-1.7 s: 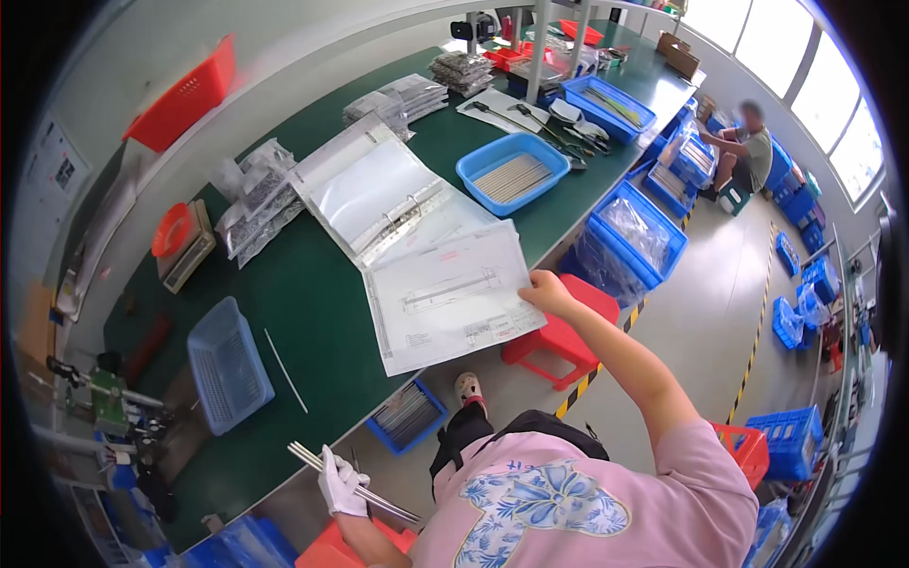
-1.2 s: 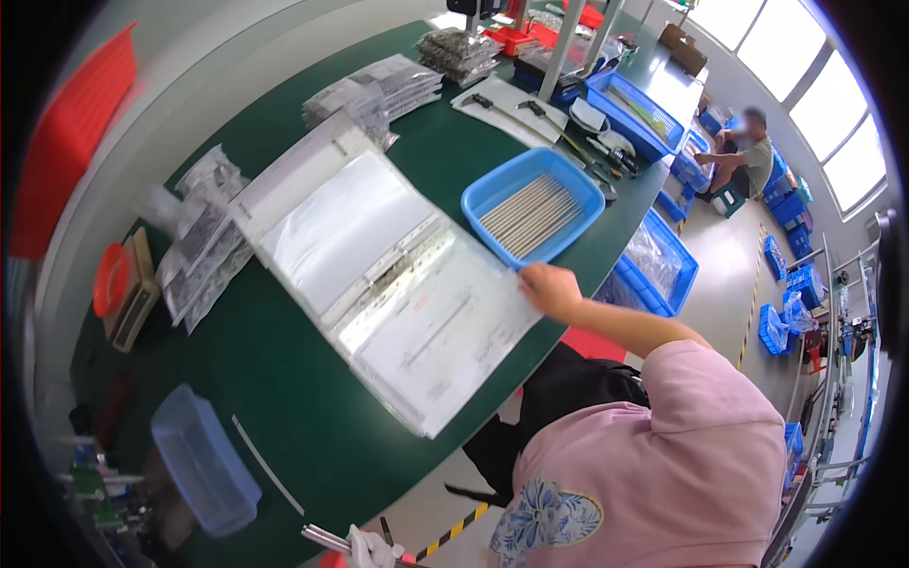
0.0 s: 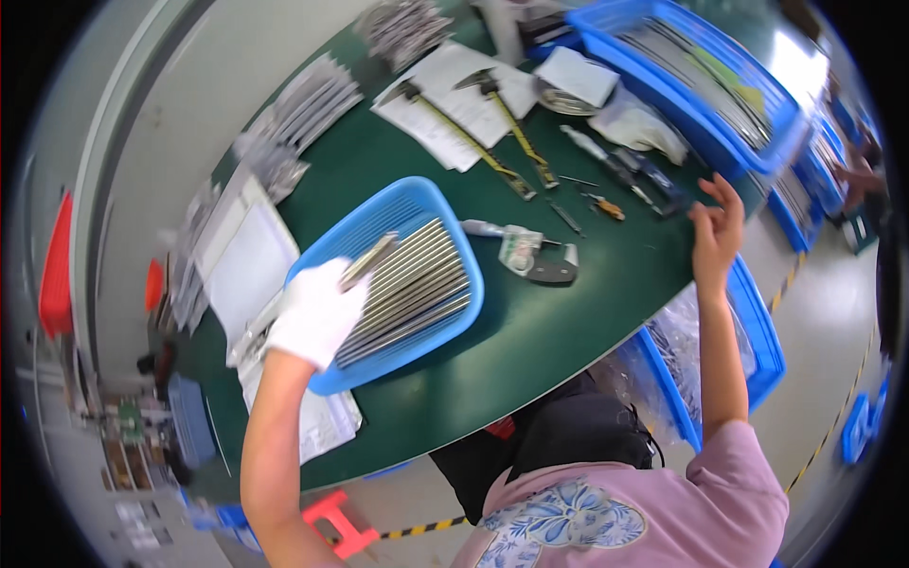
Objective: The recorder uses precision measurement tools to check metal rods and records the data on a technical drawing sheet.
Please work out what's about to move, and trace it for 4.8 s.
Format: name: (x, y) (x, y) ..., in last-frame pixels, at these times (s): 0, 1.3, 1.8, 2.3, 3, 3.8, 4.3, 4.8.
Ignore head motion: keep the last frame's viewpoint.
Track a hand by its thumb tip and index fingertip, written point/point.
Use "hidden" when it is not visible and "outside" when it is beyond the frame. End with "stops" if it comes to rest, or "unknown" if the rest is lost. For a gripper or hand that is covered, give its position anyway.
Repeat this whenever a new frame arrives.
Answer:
left hand: (367, 273)/(351, 286) (503, 447)/(492, 445) (459, 469)/(447, 468) (555, 434)/(561, 429) (555, 442)/(558, 440) (570, 460)/(568, 438) (562, 475)/(560, 467) (556, 453)/(552, 448)
right hand: (696, 205)/(716, 175) (633, 423)/(622, 440) (613, 423)/(619, 431) (601, 467)/(606, 464) (605, 491)/(614, 489) (579, 442)/(596, 443) (618, 474)/(624, 483) (618, 475)/(627, 489)

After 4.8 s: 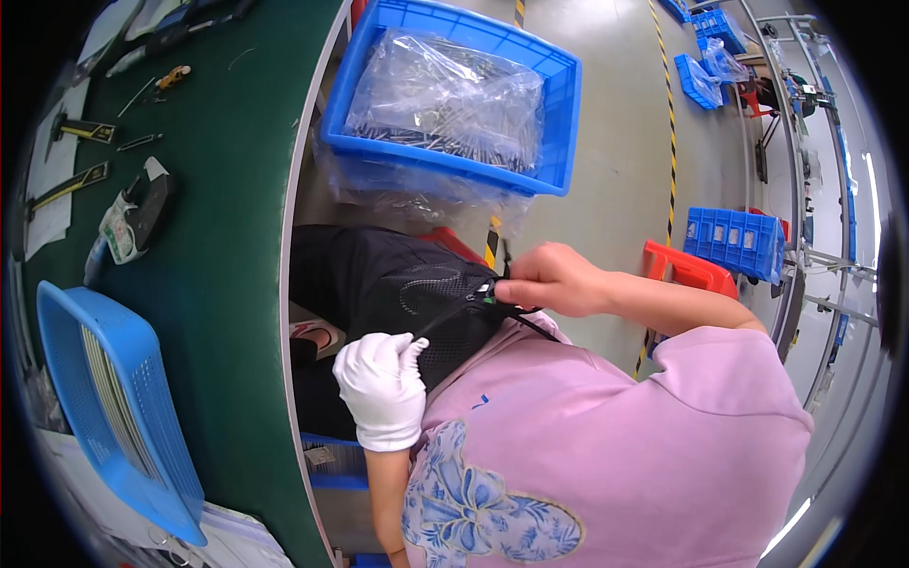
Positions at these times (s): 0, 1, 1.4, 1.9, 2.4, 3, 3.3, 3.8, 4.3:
left hand: (418, 342)/(406, 343) (420, 348)/(406, 346) (424, 349)/(410, 346) (430, 361)/(416, 358) (415, 371)/(405, 366) (437, 354)/(433, 329) (447, 342)/(429, 327) (446, 322)/(429, 317) (442, 285)/(419, 300)
right hand: (504, 296)/(530, 298) (519, 312)/(523, 294) (543, 313)/(547, 306) (520, 296)/(519, 290) (491, 306)/(491, 284) (491, 332)/(486, 295) (492, 324)/(484, 286) (484, 318)/(480, 275) (487, 318)/(488, 280)

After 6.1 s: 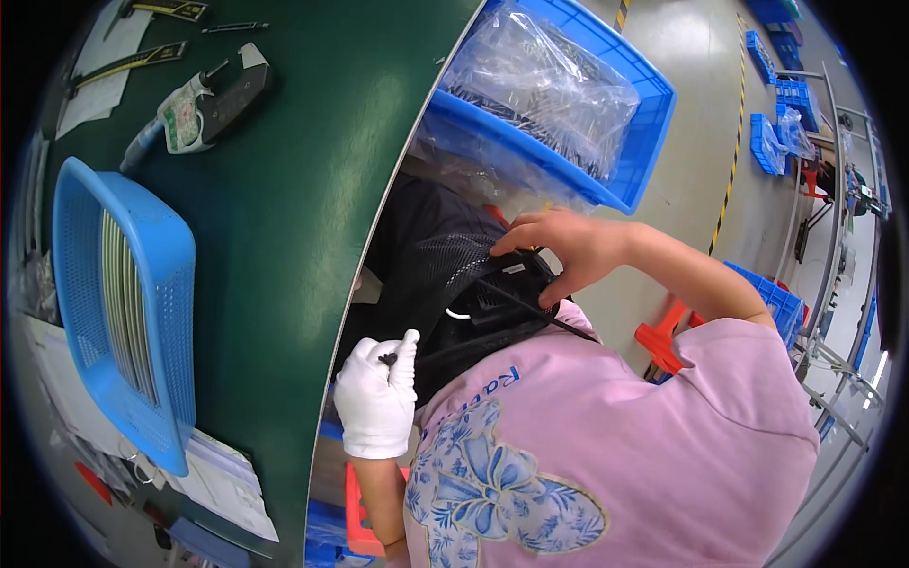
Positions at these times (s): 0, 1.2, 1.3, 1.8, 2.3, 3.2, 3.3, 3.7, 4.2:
left hand: (416, 337)/(406, 351) (444, 356)/(435, 352) (441, 359)/(434, 354) (441, 351)/(432, 343) (484, 315)/(470, 302) (459, 318)/(430, 300) (437, 351)/(405, 339) (403, 373)/(406, 371) (439, 334)/(446, 322)
right hand: (543, 297)/(497, 249) (552, 287)/(563, 283) (565, 287)/(574, 283) (577, 246)/(589, 246) (550, 275)/(530, 268) (588, 253)/(585, 247) (621, 245)/(617, 241) (564, 222)/(561, 203) (449, 314)/(420, 302)

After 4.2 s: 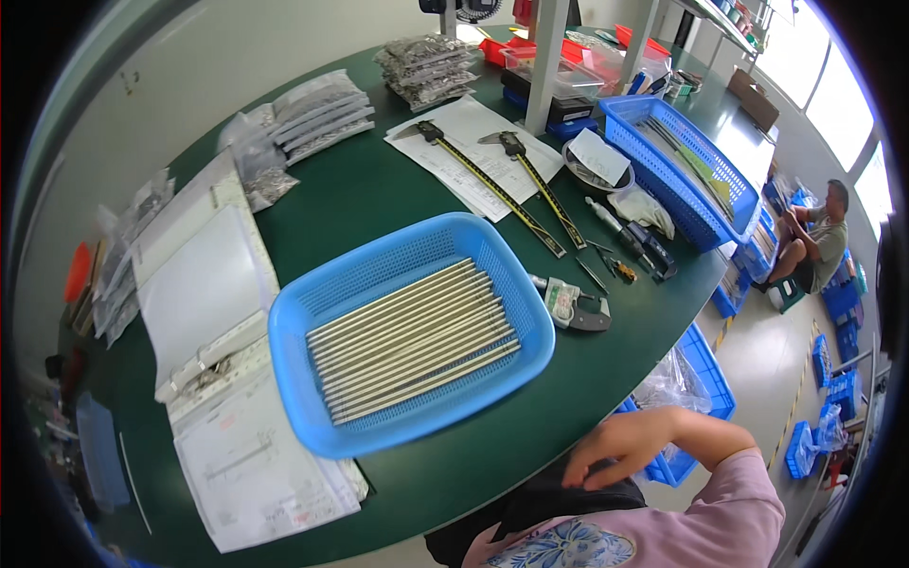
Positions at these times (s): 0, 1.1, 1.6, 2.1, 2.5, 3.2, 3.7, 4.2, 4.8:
technical drawing sheet: (259, 471) (259, 471) (259, 471) (259, 471) (259, 471) (259, 471) (259, 471) (258, 483) (282, 473)
light blue basket of metal rods: (411, 334) (411, 334) (411, 334) (411, 334) (411, 334) (400, 335) (406, 343) (410, 324) (356, 268)
left hand: (494, 522)/(495, 519) (364, 521)/(363, 515) (520, 499)/(510, 495) (482, 526)/(468, 535) (357, 539)/(361, 527) (321, 434)/(285, 390) (333, 436)/(321, 407) (211, 495)/(182, 504) (167, 512)/(164, 517)
right hand: (589, 476)/(569, 467) (629, 426)/(620, 424) (620, 432)/(618, 432) (599, 454)/(580, 446) (574, 331)/(567, 323) (568, 317)/(554, 272) (582, 289)/(569, 262) (510, 384)/(495, 354) (396, 317)/(403, 307)

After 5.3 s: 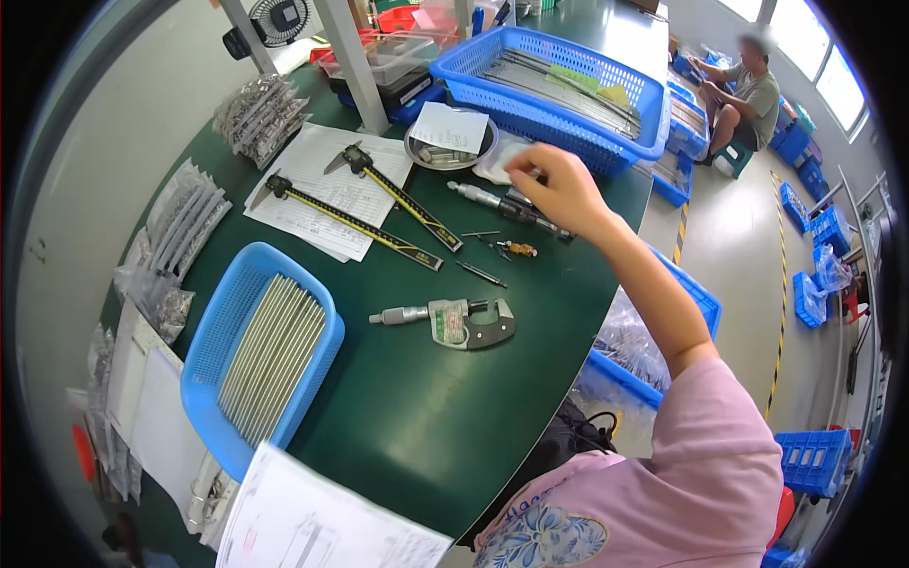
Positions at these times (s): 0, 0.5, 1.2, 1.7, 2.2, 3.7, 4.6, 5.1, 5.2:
technical drawing sheet: (327, 528) (401, 471) (392, 466) (391, 446) (396, 449) (380, 442) stops
handwritten paper slip: (450, 128) (450, 128) (444, 127) (506, 141) (464, 181) (437, 174) (437, 174) (438, 148) (460, 109)
small thin white paper slip: hidden hidden hidden hidden (318, 556) (371, 523) (395, 453) (388, 470) (380, 484)
left hand: outside (334, 555)/(312, 559) outside (343, 560)/(321, 563) outside (332, 552)/(300, 508) (442, 515)/(400, 483) (421, 524)/(380, 503) (402, 539)/(366, 525)
right hand: (508, 178)/(506, 170) (524, 178)/(521, 162) (468, 132)/(460, 107) (531, 133)/(520, 128) (500, 171)/(498, 164) (520, 228)/(513, 224) (483, 271)/(486, 257) (479, 157)/(475, 133) (503, 122)/(501, 105)

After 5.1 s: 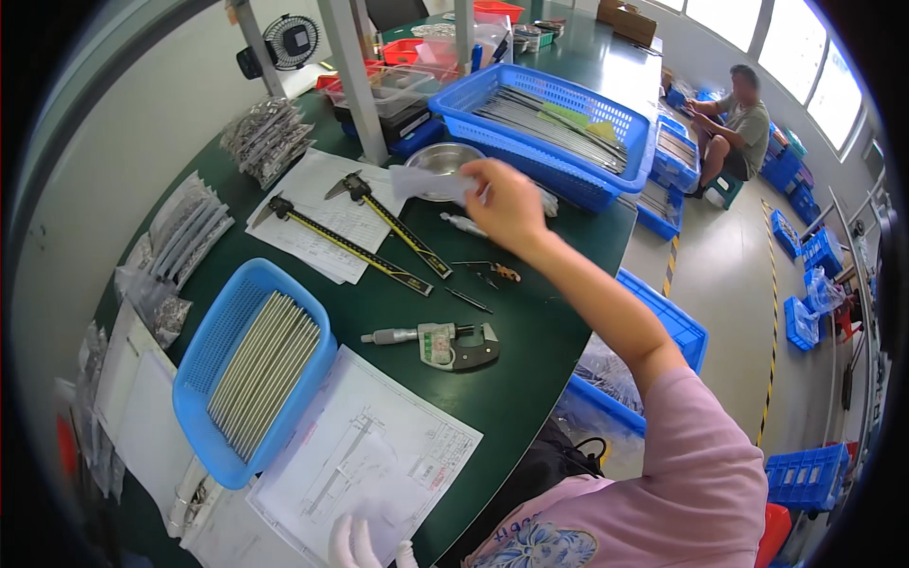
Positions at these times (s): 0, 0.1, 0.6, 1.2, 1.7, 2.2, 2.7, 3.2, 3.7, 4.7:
handwritten paper slip: (430, 183) (453, 147) (511, 173) (357, 164) (377, 180) stops
black pen: hidden hidden hidden hidden hidden hidden (425, 129) (522, 123) (492, 266) (519, 39)
left hand: (404, 541)/(364, 518) (384, 555)/(349, 539) outside outside outside outside outside outside outside outside
right hand: (469, 193)/(466, 170) (492, 159)/(491, 144) (537, 188)/(536, 184) (380, 170)/(377, 168) (424, 194)/(416, 198) (423, 213)/(424, 216) (420, 134)/(406, 110) (513, 145)/(520, 144) (501, 282)/(513, 271) (502, 39)/(504, 49)

